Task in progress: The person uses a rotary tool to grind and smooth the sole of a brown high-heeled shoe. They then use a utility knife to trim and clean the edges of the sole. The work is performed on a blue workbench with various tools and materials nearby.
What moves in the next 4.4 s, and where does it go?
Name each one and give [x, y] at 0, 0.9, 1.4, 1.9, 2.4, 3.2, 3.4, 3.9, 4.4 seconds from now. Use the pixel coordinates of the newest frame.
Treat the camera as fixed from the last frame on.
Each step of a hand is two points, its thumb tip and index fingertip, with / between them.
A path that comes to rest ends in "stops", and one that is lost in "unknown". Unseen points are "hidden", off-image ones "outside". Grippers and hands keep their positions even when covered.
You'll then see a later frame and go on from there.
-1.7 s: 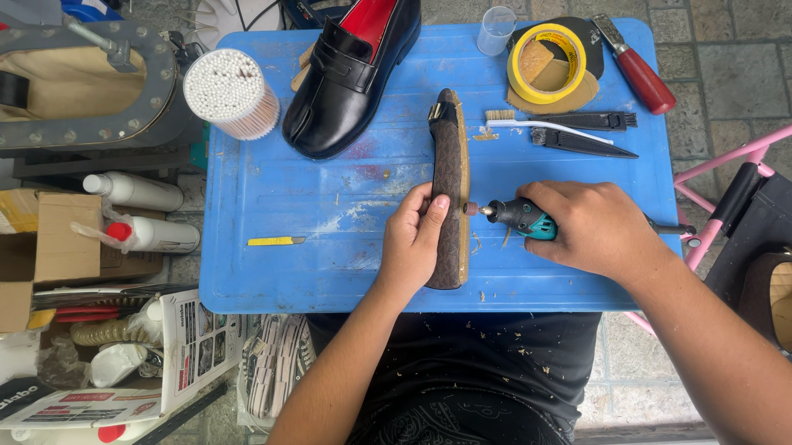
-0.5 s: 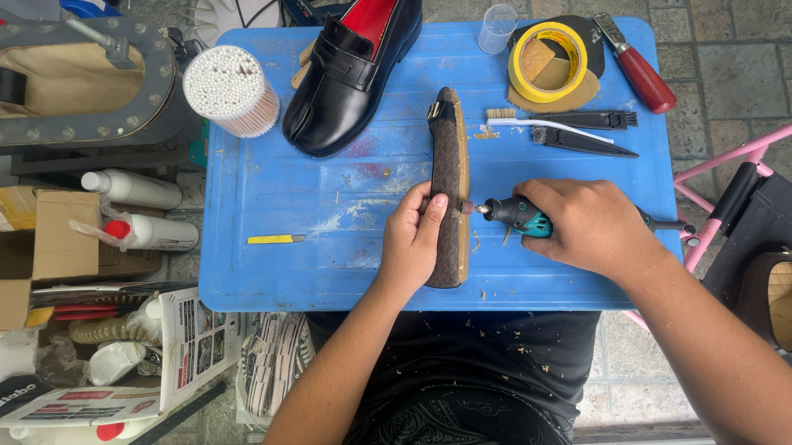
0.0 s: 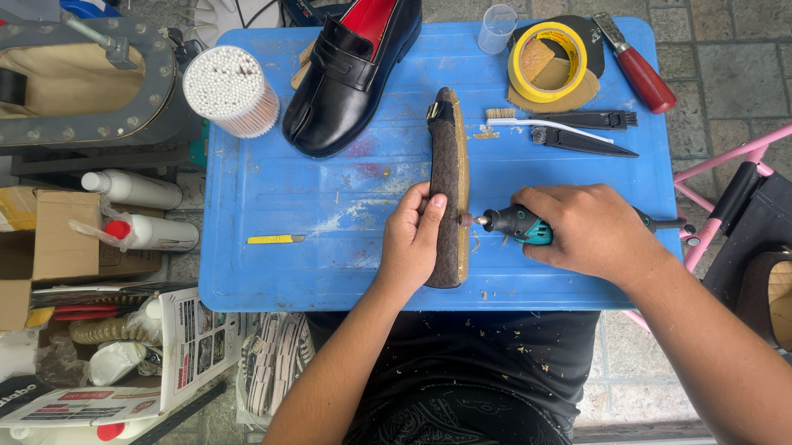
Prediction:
teal and black rotary tool: [532, 227] [533, 218] [533, 223] [532, 233] [531, 232] [530, 238] [531, 239] [530, 239] [541, 250]
right hand: [530, 251]/[516, 199] [528, 243]/[522, 190] [531, 246]/[522, 195] [530, 260]/[520, 207] [529, 258]/[516, 203] [531, 263]/[519, 215] [531, 264]/[515, 214] [530, 263]/[518, 214] [541, 271]/[527, 224]

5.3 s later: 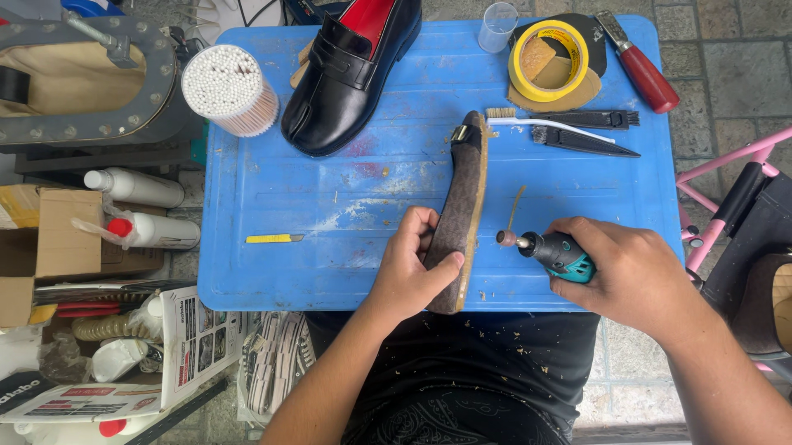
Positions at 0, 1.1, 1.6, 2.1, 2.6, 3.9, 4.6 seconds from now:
brown patterned shoe with tan sole: [463, 210] [457, 171] stops
teal and black rotary tool: [568, 258] [539, 234] [537, 239] [537, 242] [538, 241] [537, 245] [536, 251]
left hand: [461, 255]/[446, 227] [451, 197]/[454, 209] [453, 199]/[451, 210] [454, 199]/[450, 218] [453, 200]/[452, 210] [452, 198]/[451, 210] [451, 199]/[447, 221]
right hand: [552, 280]/[556, 233] [535, 258]/[528, 208] [537, 261]/[528, 214] [537, 263]/[523, 214] [537, 265]/[525, 217] [535, 268]/[522, 218] [536, 275]/[521, 223]

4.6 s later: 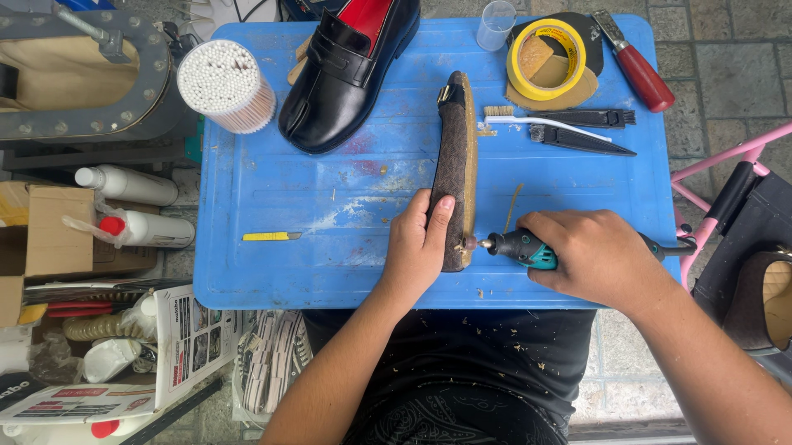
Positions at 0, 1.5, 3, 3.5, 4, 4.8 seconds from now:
brown patterned shoe with tan sole: [457, 172] [457, 173] [457, 171] [457, 172] [456, 172] [437, 176]
teal and black rotary tool: [536, 251] [535, 254] [538, 251] [535, 252] [535, 255] [577, 268]
left hand: [451, 199]/[447, 221] [453, 200]/[452, 211] [453, 199]/[452, 210] [452, 198]/[450, 210] [452, 198]/[451, 213] [430, 229]/[437, 192]
right hand: [536, 275]/[521, 223] [534, 279]/[519, 227] [536, 277]/[521, 221] [533, 275]/[519, 225] [536, 281]/[517, 228] [564, 292]/[561, 240]

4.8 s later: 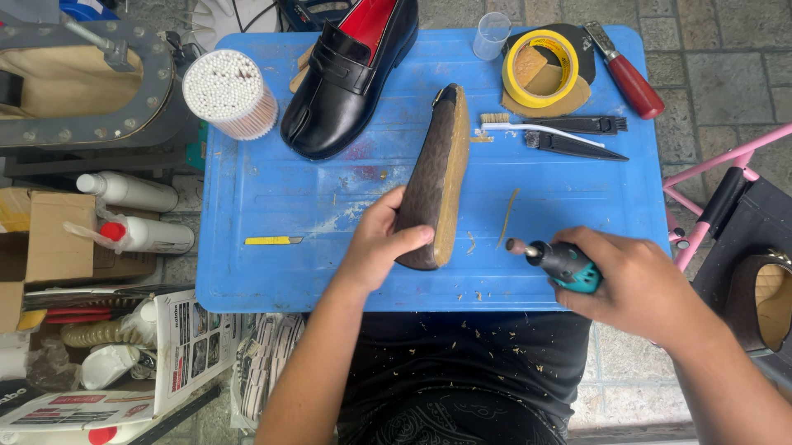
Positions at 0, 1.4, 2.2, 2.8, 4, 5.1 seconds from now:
brown patterned shoe with tan sole: [438, 178] [442, 186] [451, 183] [451, 185] [451, 185] [425, 320]
teal and black rotary tool: [574, 268] [560, 237] [561, 240] [558, 245] [556, 249] [542, 316]
left hand: [431, 229]/[437, 194] [444, 207]/[439, 194] [451, 213]/[446, 200] [455, 213]/[450, 201] [456, 212]/[450, 201] [431, 332]/[425, 293]
right hand: [562, 293]/[559, 241] [535, 263]/[536, 209] [540, 265]/[539, 211] [534, 272]/[535, 217] [534, 276]/[533, 222] [518, 344]/[519, 298]

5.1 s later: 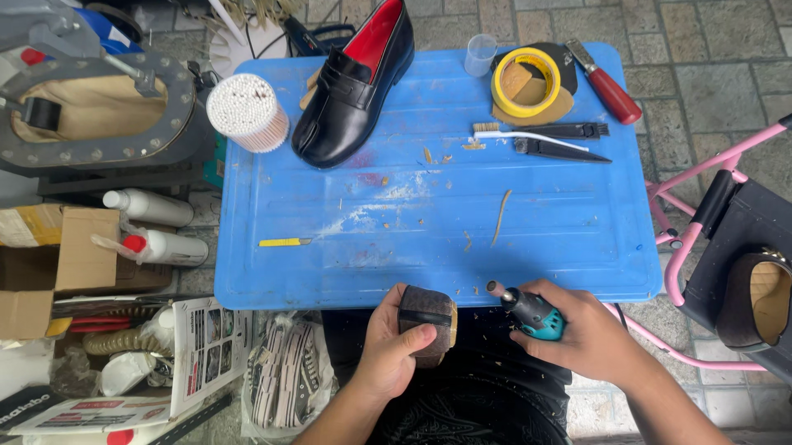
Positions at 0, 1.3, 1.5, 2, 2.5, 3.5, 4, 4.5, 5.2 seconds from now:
brown patterned shoe with tan sole: [427, 321] [406, 325] [407, 326] [408, 327] [408, 328] [407, 325] [407, 325] stops
teal and black rotary tool: [538, 316] [500, 332] [499, 333] [500, 336] [498, 341] [491, 335] [492, 333] [513, 318] [501, 325]
left hand: [432, 331]/[426, 297] [411, 347]/[418, 293] [412, 348]/[421, 293] [413, 348]/[420, 294] [413, 349]/[422, 294] [409, 339]/[416, 289] [410, 340]/[417, 290] [422, 336]/[422, 290] [422, 335]/[421, 288]
right hand: [517, 344]/[516, 300] [480, 366]/[475, 323] [480, 368]/[472, 320] [478, 372]/[473, 327] [478, 375]/[469, 337] [468, 370]/[459, 327] [471, 367]/[466, 329] [491, 349]/[476, 305] [480, 356]/[466, 316]

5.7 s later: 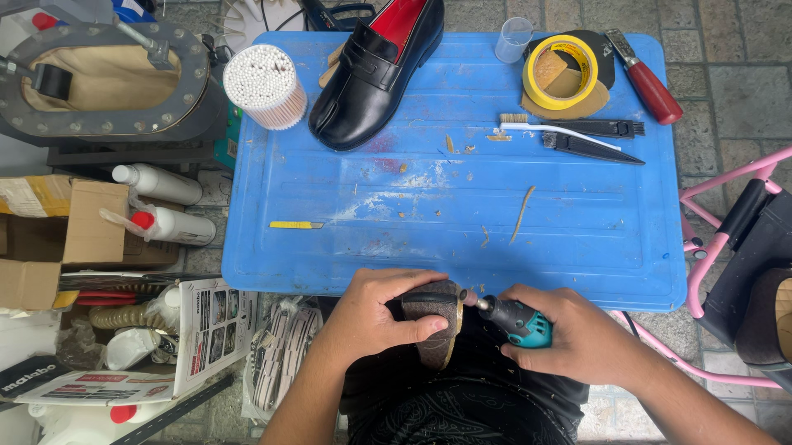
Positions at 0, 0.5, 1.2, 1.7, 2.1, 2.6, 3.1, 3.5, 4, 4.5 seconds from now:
brown patterned shoe with tan sole: [436, 314] [434, 312] [433, 313] [434, 312] [432, 312] [432, 312] [432, 312] [431, 311] [433, 312] [457, 313]
teal and black rotary tool: [525, 324] [523, 322] [527, 331] [527, 331] [526, 329] [520, 318] [518, 327] [521, 331] [530, 332] [575, 296]
left hand: [444, 327]/[443, 280] [444, 326]/[443, 279] [444, 324]/[444, 280] [443, 323]/[443, 279] [442, 323]/[442, 279] [440, 322]/[442, 278] [441, 322]/[442, 279] [441, 322]/[442, 279] [442, 316]/[444, 275] [466, 267]/[462, 242]
right hand: [506, 355]/[491, 310] [504, 356]/[490, 311] [509, 364]/[498, 312] [513, 365]/[493, 312] [510, 361]/[495, 310] [497, 349]/[487, 305] [499, 357]/[486, 316] [503, 361]/[487, 316] [511, 358]/[497, 307] [556, 318]/[545, 268]

